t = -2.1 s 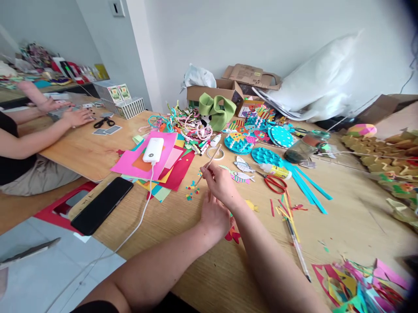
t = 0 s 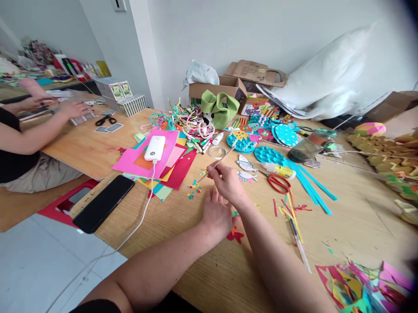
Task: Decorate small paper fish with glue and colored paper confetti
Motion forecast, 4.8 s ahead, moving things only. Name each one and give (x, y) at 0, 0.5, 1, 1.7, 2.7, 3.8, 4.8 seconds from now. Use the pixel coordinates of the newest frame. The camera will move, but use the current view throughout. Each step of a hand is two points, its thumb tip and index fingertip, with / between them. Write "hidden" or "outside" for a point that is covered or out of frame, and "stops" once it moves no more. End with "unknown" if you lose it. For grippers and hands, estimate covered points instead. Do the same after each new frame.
thin wooden stick: (217, 163) (262, 177) (257, 178) (254, 179) (255, 180) (259, 180) (245, 190)
left hand: (238, 214)/(230, 199) (241, 214)/(230, 198) (239, 215)/(232, 197) (238, 216)/(232, 198) (239, 215)/(231, 196) (238, 214)/(231, 197) (229, 202)/(226, 191)
right hand: (209, 166)/(208, 173) (256, 173)/(253, 184) (250, 178)/(250, 188) (246, 180)/(247, 190) (245, 182)/(248, 193) (250, 179)/(249, 190) (246, 187)/(240, 184)

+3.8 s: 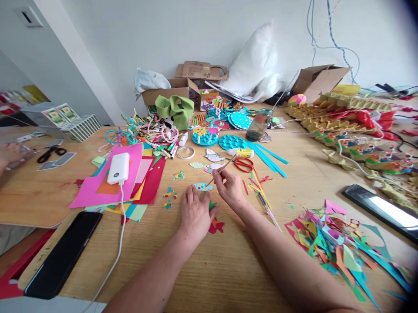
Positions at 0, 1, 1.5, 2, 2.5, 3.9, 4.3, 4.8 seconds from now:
thin wooden stick: (221, 170) (216, 182) (213, 187) (225, 178) (233, 175) (225, 180) (223, 181) (218, 184)
light blue dotted paper fish: (202, 187) (202, 187) (205, 187) (204, 176) (202, 183) (201, 189) stops
left hand: (216, 206)/(207, 192) (206, 198)/(200, 188) (197, 201)/(201, 189) (194, 187)/(192, 175) (193, 183)/(196, 183) (202, 191)/(203, 188) stops
right hand: (214, 171)/(216, 181) (216, 179)/(212, 177) (213, 185)/(209, 184) (217, 181)/(212, 177) (214, 180)/(213, 175) (209, 187)/(208, 182) (208, 188)/(206, 183) (204, 190)/(203, 186)

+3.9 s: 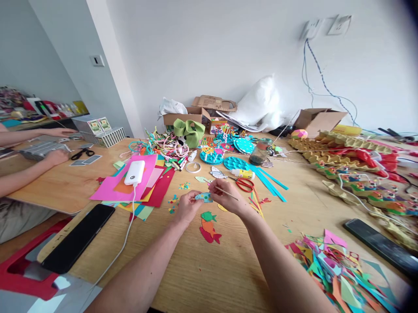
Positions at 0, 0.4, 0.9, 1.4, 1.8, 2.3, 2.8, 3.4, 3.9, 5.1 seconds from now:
thin wooden stick: (226, 192) (224, 193) (220, 196) (223, 193) (224, 192) (232, 188) (218, 177) (210, 184) (214, 186) (210, 177)
light blue dotted paper fish: (204, 197) (204, 198) (204, 197) (203, 196) (203, 195) (205, 191) (200, 177) (196, 182) stops
left hand: (205, 200)/(205, 197) (203, 198)/(203, 198) (203, 198)/(203, 198) (201, 196)/(201, 195) (203, 198)/(202, 196) (200, 195)/(198, 192) (190, 191)/(185, 187) stops
right hand: (211, 196)/(211, 192) (210, 197)/(209, 193) (206, 199)/(206, 195) (209, 199)/(208, 193) (209, 196)/(209, 190) (214, 189)/(217, 186) (210, 177)/(212, 177) (208, 181)/(206, 181) (208, 183)/(207, 187) (205, 178)/(203, 179)

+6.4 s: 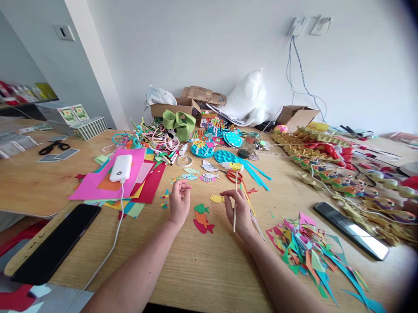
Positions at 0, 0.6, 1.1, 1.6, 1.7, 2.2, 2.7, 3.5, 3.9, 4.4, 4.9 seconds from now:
thin wooden stick: (236, 201) (241, 194) (230, 201) (231, 204) (228, 209) (231, 202) (229, 204) (230, 206) (228, 206) (229, 206) (226, 213)
yellow paper fish: (216, 198) (216, 198) (216, 198) (216, 199) (216, 199) (216, 198) (214, 198) (202, 192) stops
left hand: (187, 190)/(187, 183) (191, 198)/(199, 189) (190, 198)/(199, 189) (187, 192)/(195, 183) (187, 191)/(194, 182) (187, 191)/(195, 183) (203, 208)/(214, 202) (195, 204)/(201, 200) (194, 204)/(201, 198) (195, 197)/(199, 197) (192, 201)/(202, 207)
right hand: (227, 197)/(222, 196) (232, 192)/(228, 191) (224, 203)/(219, 199) (221, 205)/(217, 200) (216, 210)/(214, 206) (219, 209)/(218, 204) (223, 207)/(219, 203) (223, 205)/(217, 201) (221, 206)/(214, 202) (222, 206)/(215, 202) (216, 213)/(210, 212)

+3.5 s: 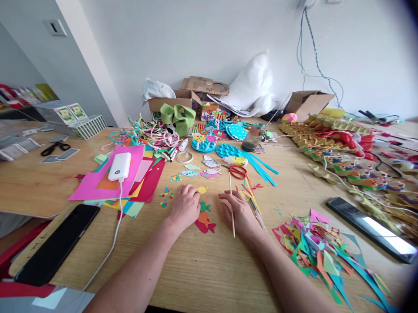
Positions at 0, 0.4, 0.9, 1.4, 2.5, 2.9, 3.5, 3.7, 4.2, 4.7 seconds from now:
thin wooden stick: (232, 203) (230, 204) (231, 204) (227, 212) (224, 215) (222, 217) (216, 214) (224, 207) (212, 199) (225, 202)
yellow paper fish: (202, 190) (202, 190) (202, 190) (202, 190) (202, 190) (202, 190) (202, 190) (202, 190) (200, 190) (212, 187)
orange paper fish: (203, 217) (203, 217) (203, 217) (203, 217) (207, 212) (209, 210) (210, 212) (210, 212) (212, 213) (223, 212)
left hand: (196, 202)/(202, 198) (194, 202)/(202, 196) (196, 195)/(200, 195) (192, 199)/(203, 205) (190, 196)/(201, 200) (188, 195)/(199, 196) (184, 192)/(194, 194) (187, 195)/(197, 196) (193, 240)/(208, 230) (196, 247)/(207, 234)
right hand: (225, 203)/(218, 198) (223, 204)/(215, 200) (223, 204)/(216, 199) (217, 212)/(211, 210) (212, 221)/(209, 218) (210, 228)/(210, 222) (207, 217)/(200, 207) (214, 210)/(207, 203) (205, 206)/(198, 192) (215, 205)/(208, 194)

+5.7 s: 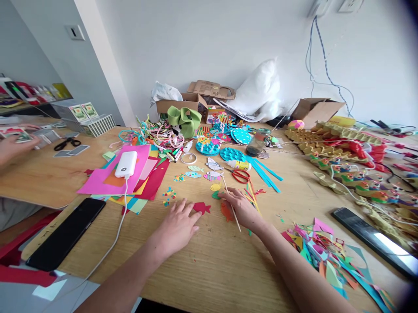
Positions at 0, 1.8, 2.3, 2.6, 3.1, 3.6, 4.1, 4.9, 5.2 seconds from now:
thin wooden stick: (231, 202) hidden (255, 164) (242, 169) (223, 175) (216, 177) stops
red paper fish: (201, 208) (199, 196) stops
glue bottle with yellow label: (240, 164) hidden (232, 156) (223, 165) (211, 174) (206, 179) stops
left hand: (196, 226)/(202, 214) (197, 209)/(198, 202) (201, 212)/(202, 199) stops

